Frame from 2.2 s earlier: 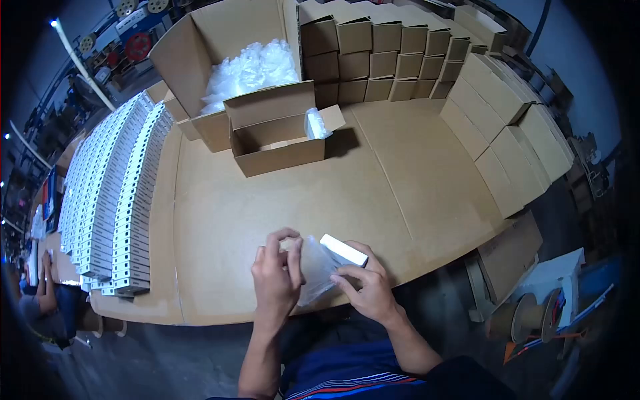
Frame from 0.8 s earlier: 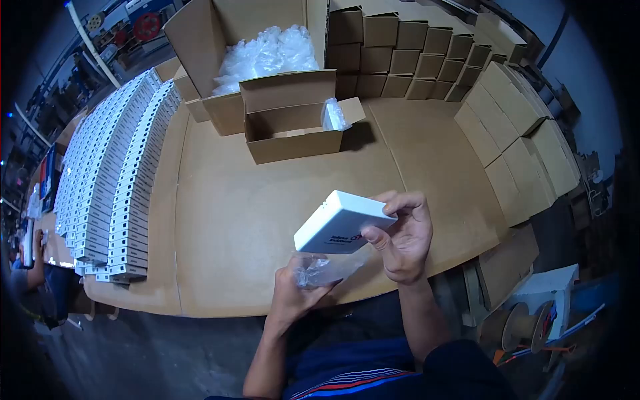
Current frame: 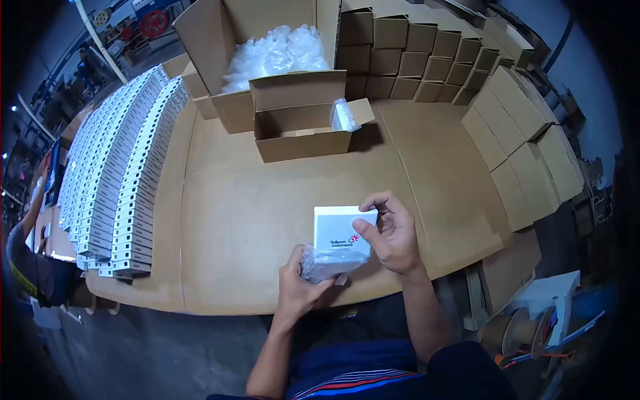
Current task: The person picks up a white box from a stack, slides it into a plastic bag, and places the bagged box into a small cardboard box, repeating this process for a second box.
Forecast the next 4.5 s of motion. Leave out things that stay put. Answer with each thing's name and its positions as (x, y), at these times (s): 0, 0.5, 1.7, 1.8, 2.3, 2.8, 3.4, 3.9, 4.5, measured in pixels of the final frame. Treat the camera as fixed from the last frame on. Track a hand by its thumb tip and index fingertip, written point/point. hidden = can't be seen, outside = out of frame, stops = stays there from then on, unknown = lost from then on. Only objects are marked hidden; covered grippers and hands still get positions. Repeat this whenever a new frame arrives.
white square box with logo: (342, 234) (314, 241) (318, 249) (318, 247) (325, 249) (324, 245) (326, 251) (318, 246) (329, 157)
clear plastic bag: (332, 263) (317, 263) (317, 245) (316, 244) (324, 248) (323, 244) (323, 251) (315, 247) (326, 154)
left hand: (337, 275)/(320, 253) (287, 248)/(295, 237) (278, 248)/(278, 246) (276, 243)/(276, 241) (309, 253)/(310, 235) (294, 239)/(306, 241) (314, 256)/(306, 229) (316, 253)/(315, 238) (283, 199)/(268, 169)
right hand: (354, 224)/(361, 208) (349, 233)/(346, 218) (348, 236)/(345, 228) (345, 243)/(343, 225) (335, 256)/(335, 239) (343, 255)/(339, 244) (340, 258)/(335, 240) (342, 257)/(338, 242) (347, 172)/(352, 158)

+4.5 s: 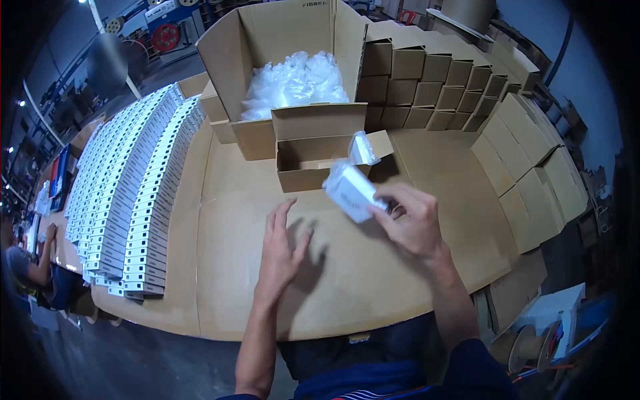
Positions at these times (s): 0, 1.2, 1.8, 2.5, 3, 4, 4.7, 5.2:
white square box with logo: (355, 194) (352, 148) stops
clear plastic bag: (352, 191) (353, 146) stops
white square box with logo: hidden hidden hidden (130, 294) (150, 309) (329, 52) (320, 57) (317, 43)
left hand: (307, 232)/(293, 202) (308, 204)/(286, 171) (297, 232)/(270, 190) (147, 308)/(131, 292) (163, 327)/(152, 318) (292, 85)/(294, 75) (284, 59)/(277, 61) (294, 48)/(293, 34)
right hand: (374, 210)/(379, 197) (355, 150)/(361, 147) (351, 172)/(367, 146) (158, 292)/(137, 279) (160, 290)/(132, 270) (319, 72)/(315, 59) (309, 70)/(314, 69) (308, 52)/(310, 59)

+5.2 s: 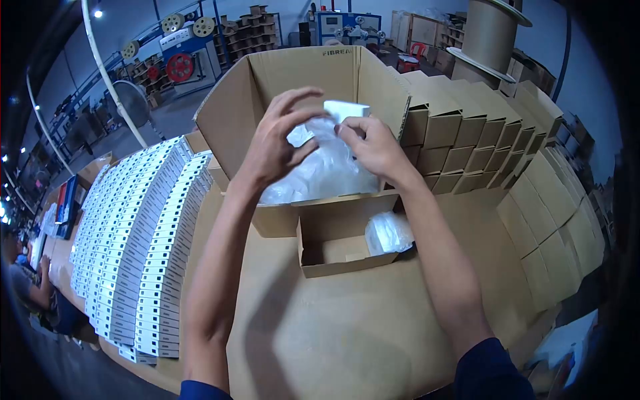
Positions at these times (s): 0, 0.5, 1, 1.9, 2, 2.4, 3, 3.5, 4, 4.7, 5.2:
white square box with logo: (346, 116) (396, 308) (399, 368) (417, 360) (419, 357) (415, 360) (414, 377) (381, 384) (367, 367) (366, 368) (372, 373)
clear plastic bag: (320, 140) (367, 335) (385, 388) (377, 375) (380, 370) (377, 379) (382, 391) (378, 388) (377, 386) (368, 375) (371, 371)
left hand: (320, 128)/(318, 110) (341, 316)/(343, 328) (384, 385)/(383, 384) (365, 382)/(357, 368) (362, 386)/(352, 369) (386, 391)/(373, 374) (385, 396)/(376, 384) (383, 395)/(371, 374) (344, 377)/(354, 365) (333, 378)/(337, 351) (337, 379)/(336, 347)
right hand: (336, 131)/(337, 137) (383, 336)/(379, 328) (384, 390)/(388, 380) (410, 377)/(404, 376) (410, 375)/(404, 375) (414, 378)/(404, 373) (428, 377)/(432, 374) (403, 371)/(397, 369) (400, 363)/(396, 344) (396, 366)/(392, 360) (379, 376)/(387, 349)

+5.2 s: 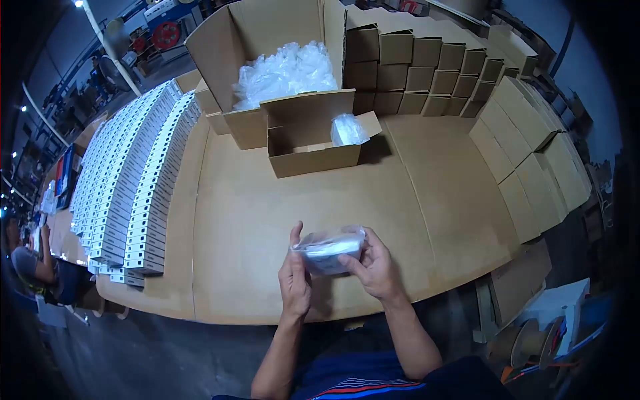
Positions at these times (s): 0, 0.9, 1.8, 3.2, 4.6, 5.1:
white square box with logo: (331, 253) (329, 256) (326, 251) (336, 132) stops
clear plastic bag: (330, 250) (324, 254) (321, 252) (337, 130) stops
white square box with logo: hidden hidden hidden hidden (108, 284) (207, 194)
left hand: (293, 251)/(296, 224) (302, 246)/(309, 251) (322, 258)/(321, 245) (291, 187)/(275, 150) (122, 290)/(97, 289) (227, 223)/(200, 213)
right hand: (339, 258)/(346, 229) (344, 264)/(342, 249) (349, 262)/(343, 250) (337, 136)/(345, 138) (116, 253)/(91, 235) (210, 211)/(197, 200)

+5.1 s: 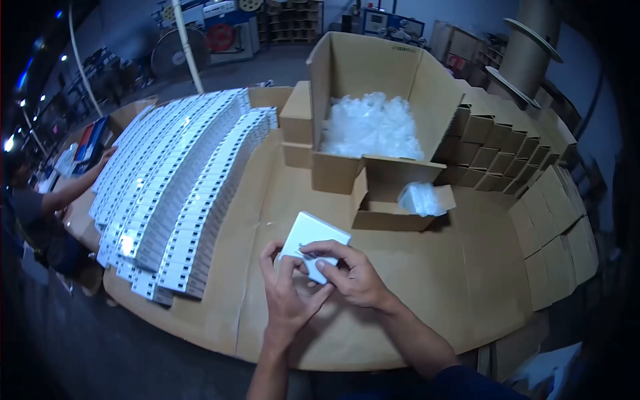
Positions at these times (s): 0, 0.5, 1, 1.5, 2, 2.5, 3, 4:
white square box with logo: (314, 245) (419, 115) (425, 139) (430, 296) (426, 315) (425, 319) (427, 312) (474, 299)
clear plastic bag: hidden (352, 125) (400, 161) (413, 295) (403, 329) (407, 331) (404, 313) (406, 331)
left hand: (328, 278)/(303, 264) (355, 135)/(338, 127) (382, 148)/(379, 136) (413, 311)/(401, 293) (394, 328)/(386, 299) (412, 314)/(409, 312) (408, 326)/(399, 316) (413, 342)/(402, 323)
right hand: (317, 264)/(303, 250) (412, 132)/(405, 122) (420, 154)/(417, 163) (426, 305)/(416, 305) (414, 332)/(411, 328) (412, 335)/(413, 332) (417, 323)/(412, 324) (475, 312)/(475, 311)

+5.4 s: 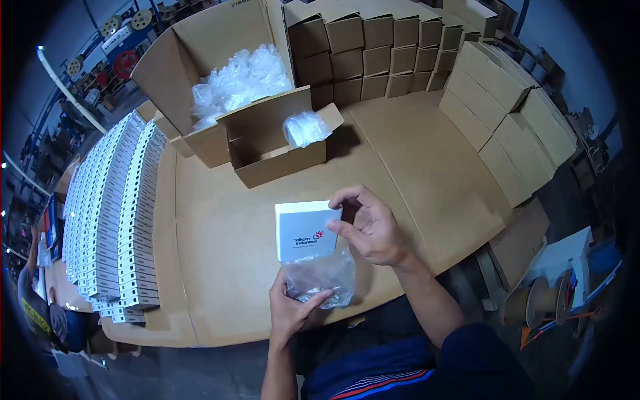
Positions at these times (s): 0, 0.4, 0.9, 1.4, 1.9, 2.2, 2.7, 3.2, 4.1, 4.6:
white square box with logo: (308, 232) (322, 242) (299, 251) (309, 262) (315, 264) (313, 265) (311, 277) (317, 276) (277, 182) (280, 129)
clear plastic bag: (320, 279) (319, 277) (308, 269) (308, 261) (313, 264) (312, 263) (309, 274) (316, 277) (274, 181) (278, 126)
left hand: (332, 291)/(308, 264) (330, 287)/(308, 265) (281, 272)/(289, 257) (275, 271)/(277, 245) (294, 268)/(300, 257) (282, 264)/(298, 262) (277, 265)/(288, 265) (290, 279)/(300, 268) (267, 203)/(252, 181) (255, 207)/(237, 172)
right hand: (330, 227)/(330, 206) (339, 228)/(343, 212) (332, 241)/(331, 228) (335, 249)/(331, 238) (323, 269)/(319, 257) (337, 249)/(330, 239) (322, 284)/(316, 265) (328, 284)/(319, 268) (302, 189)/(305, 176) (285, 140)/(288, 131)

